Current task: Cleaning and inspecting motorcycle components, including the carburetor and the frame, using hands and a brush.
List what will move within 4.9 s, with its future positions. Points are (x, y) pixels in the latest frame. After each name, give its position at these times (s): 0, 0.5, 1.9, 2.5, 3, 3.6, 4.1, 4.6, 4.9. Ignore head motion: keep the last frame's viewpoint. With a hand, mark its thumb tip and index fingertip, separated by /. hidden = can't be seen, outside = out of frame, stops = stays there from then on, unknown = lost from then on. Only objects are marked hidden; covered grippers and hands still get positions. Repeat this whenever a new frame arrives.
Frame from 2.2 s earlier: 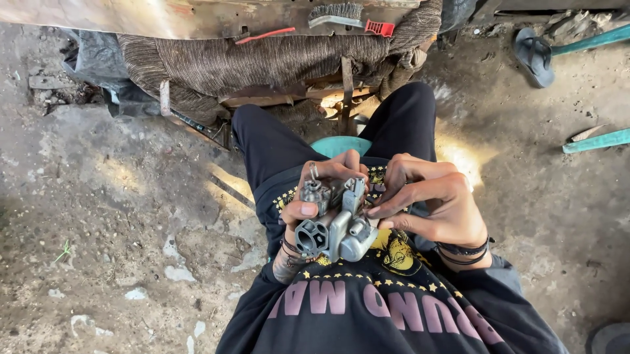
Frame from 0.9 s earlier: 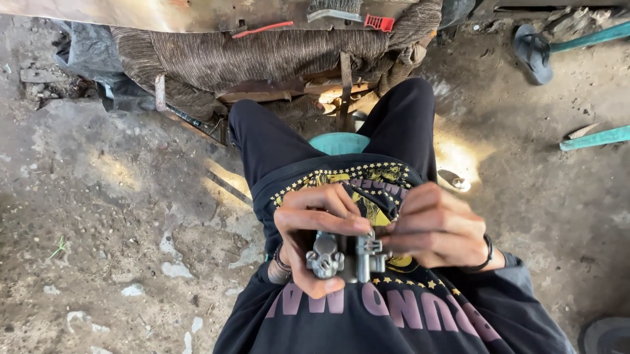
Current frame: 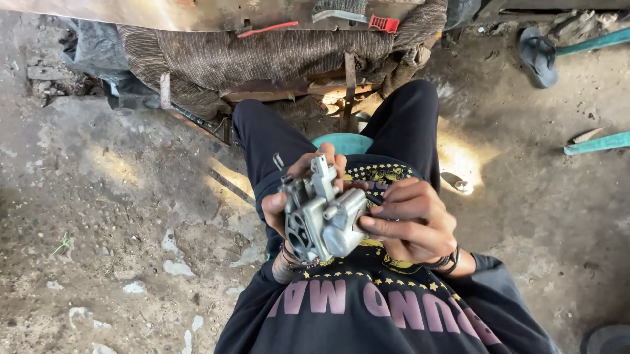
silver metal carburetor: (321, 214) (326, 210) (317, 189) (320, 186) (317, 187) (315, 171) (326, 184) (339, 198) (330, 190)
small piece of sandpaper: (366, 213) (371, 204) (355, 199) (353, 200) (351, 203) (373, 182) (365, 183) (380, 190) (370, 200)
left hand: (279, 207)/(325, 158) (291, 185)/(348, 149) (276, 179)/(291, 141) (273, 180)/(287, 147) (273, 182)/(290, 143) (275, 165)/(291, 124) (286, 179)/(298, 133) (306, 193)/(327, 145) (298, 192)/(309, 138)
right hand: (370, 230)/(363, 224) (378, 206)/(362, 215) (359, 201)/(350, 202) (355, 201)/(348, 202) (357, 203)/(351, 204) (384, 171)/(380, 167) (371, 185)/(362, 188) (392, 193)/(375, 200) (384, 198)/(366, 208)

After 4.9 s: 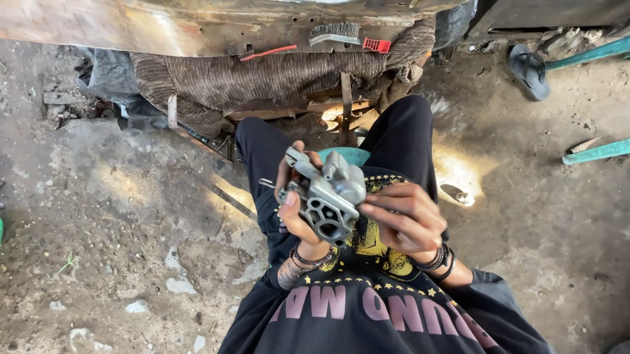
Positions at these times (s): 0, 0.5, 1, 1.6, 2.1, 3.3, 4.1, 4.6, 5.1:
silver metal carburetor: (327, 195) (327, 204) (328, 197) (325, 188) (330, 192) (352, 203) (354, 205) (369, 205) (365, 207)
small piece of sandpaper: (364, 203) (362, 189) (356, 189) (360, 192) (350, 192) hidden hidden hidden hidden
left hand: (297, 196)/(307, 147) (323, 214)/(304, 174) (321, 213)/(307, 165) (305, 190)/(308, 149) (329, 195)/(320, 157) (380, 233)/(369, 175) (378, 231)/(374, 180) (390, 229)/(391, 179) (385, 235)/(386, 186)
right hand: (378, 201)/(360, 210) (379, 189)/(365, 190) (366, 196)/(352, 199) (372, 195)/(359, 198) (363, 192)/(347, 199) (396, 212)/(377, 205) (404, 202)/(371, 206) (416, 207)/(386, 210) (416, 211)/(386, 213)

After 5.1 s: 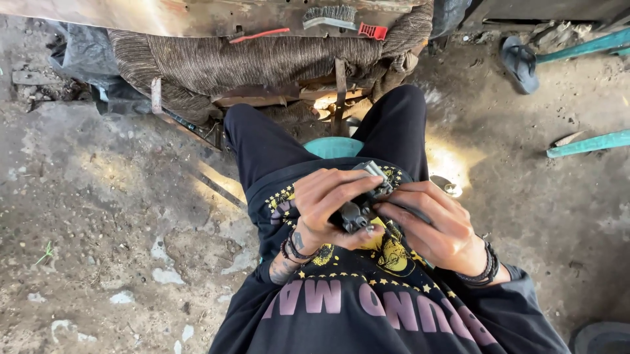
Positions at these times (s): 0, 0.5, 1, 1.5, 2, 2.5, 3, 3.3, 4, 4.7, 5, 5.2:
silver metal carburetor: (360, 202) (347, 189) (348, 201) (370, 204) (405, 163) (364, 104) outside outside outside outside outside outside
small piece of sandpaper: hidden hidden (404, 181) (406, 186) (458, 152) (424, 111) outside outside outside outside outside outside
left hand: (380, 230)/(382, 180) (361, 209)/(359, 166) (304, 184)/(356, 156) (331, 180)/(369, 166) (376, 114)/(411, 116) (349, 44)/(375, 60) outside outside outside outside outside outside
right hand: (411, 205)/(380, 208) (402, 203)/(376, 207) (414, 178)/(408, 174) (413, 194)/(402, 177) (463, 152)/(460, 145) (423, 112)/(421, 108) outside outside outside outside outside outside

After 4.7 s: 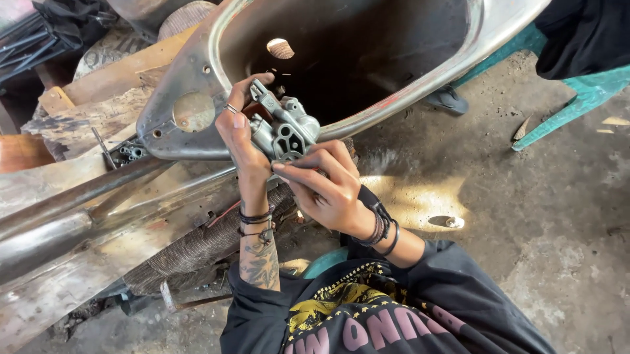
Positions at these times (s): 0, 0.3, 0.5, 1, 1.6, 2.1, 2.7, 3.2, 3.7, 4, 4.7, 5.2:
silver metal carburetor: (282, 128) (281, 134) (275, 133) (268, 140) (273, 138) (281, 138) (283, 143) (276, 136) (278, 137) (279, 135) (283, 142) (283, 143)
small piece of sandpaper: (281, 163) (290, 165) (283, 168) (286, 150) (284, 153) (292, 170) (302, 158) (286, 162) (290, 176) (291, 174) (315, 167) (315, 165)
left hand: (240, 117)/(274, 78) (242, 126)/(271, 97) (234, 136)/(269, 104) (229, 132)/(264, 101) (237, 132)/(265, 103) (244, 134)/(266, 101) (250, 142)/(270, 108) (246, 138)/(265, 106) (244, 134)/(264, 102) (245, 134)/(265, 104) (248, 132)/(267, 102) (250, 137)/(267, 106)
right hand: (288, 169)/(277, 167) (294, 167)/(287, 163) (290, 172)/(283, 170) (291, 155)/(286, 150) (293, 155)/(286, 148) (299, 175)/(294, 168) (308, 156)/(307, 155) (287, 163)/(288, 162) (290, 180)/(293, 178) (292, 179)/(294, 176) (316, 168)/(320, 171) (317, 169)/(322, 170)

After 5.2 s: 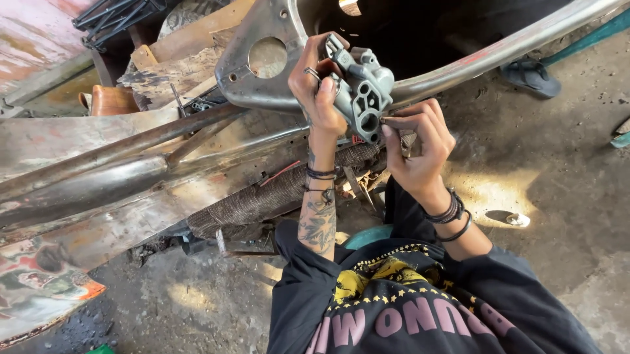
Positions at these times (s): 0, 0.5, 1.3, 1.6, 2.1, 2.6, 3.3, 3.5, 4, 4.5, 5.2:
silver metal carburetor: (358, 88) (357, 91) (358, 89) (358, 92) (356, 90) (353, 91) (354, 100) (349, 182) (325, 262) (337, 241) (278, 179)
small piece of sandpaper: (384, 120) (382, 128) (381, 109) (379, 118) hidden hidden hidden hidden hidden (351, 223) (344, 169)
left hand: (328, 76)/(345, 49) (327, 80)/(341, 45) (327, 80)/(345, 51) (329, 79)/(346, 51) (325, 81)/(344, 51) (326, 83)/(345, 52) (330, 78)/(351, 57) (340, 216)/(332, 119) (309, 264)/(301, 220) (319, 229)/(336, 227) (271, 172)/(274, 180)
right hand: (386, 123)/(390, 127) (383, 130)/(384, 133) (384, 110)/(383, 110) (383, 119)/(377, 116) (382, 144)/(373, 128) (365, 176)/(366, 112) (351, 149)/(367, 111) (355, 212)/(374, 186) (344, 296)/(345, 268) (354, 239)/(350, 237) (341, 176)/(341, 159)

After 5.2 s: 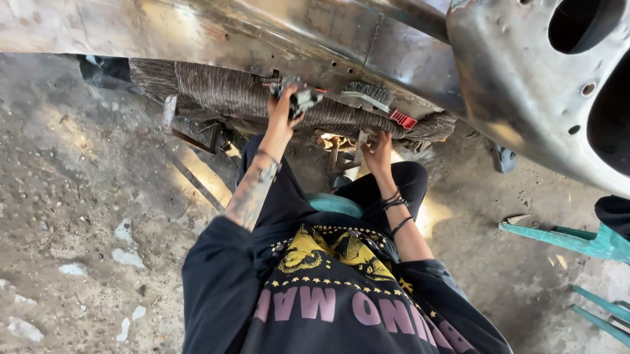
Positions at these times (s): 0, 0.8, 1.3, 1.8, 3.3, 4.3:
silver metal carburetor: (295, 96) (284, 75) (299, 96) stops
wire brush with red handle: (379, 105) (372, 105) (449, 206) (528, 164) (629, 87) (534, 159)
left hand: (298, 85)/(285, 91) (298, 76)/(262, 63) (318, 94)/(305, 72) unknown
right hand: (360, 142)/(371, 125) (383, 123)/(393, 112) (421, 216)/(446, 206) (507, 205)/(544, 180) outside (526, 207)/(539, 195)

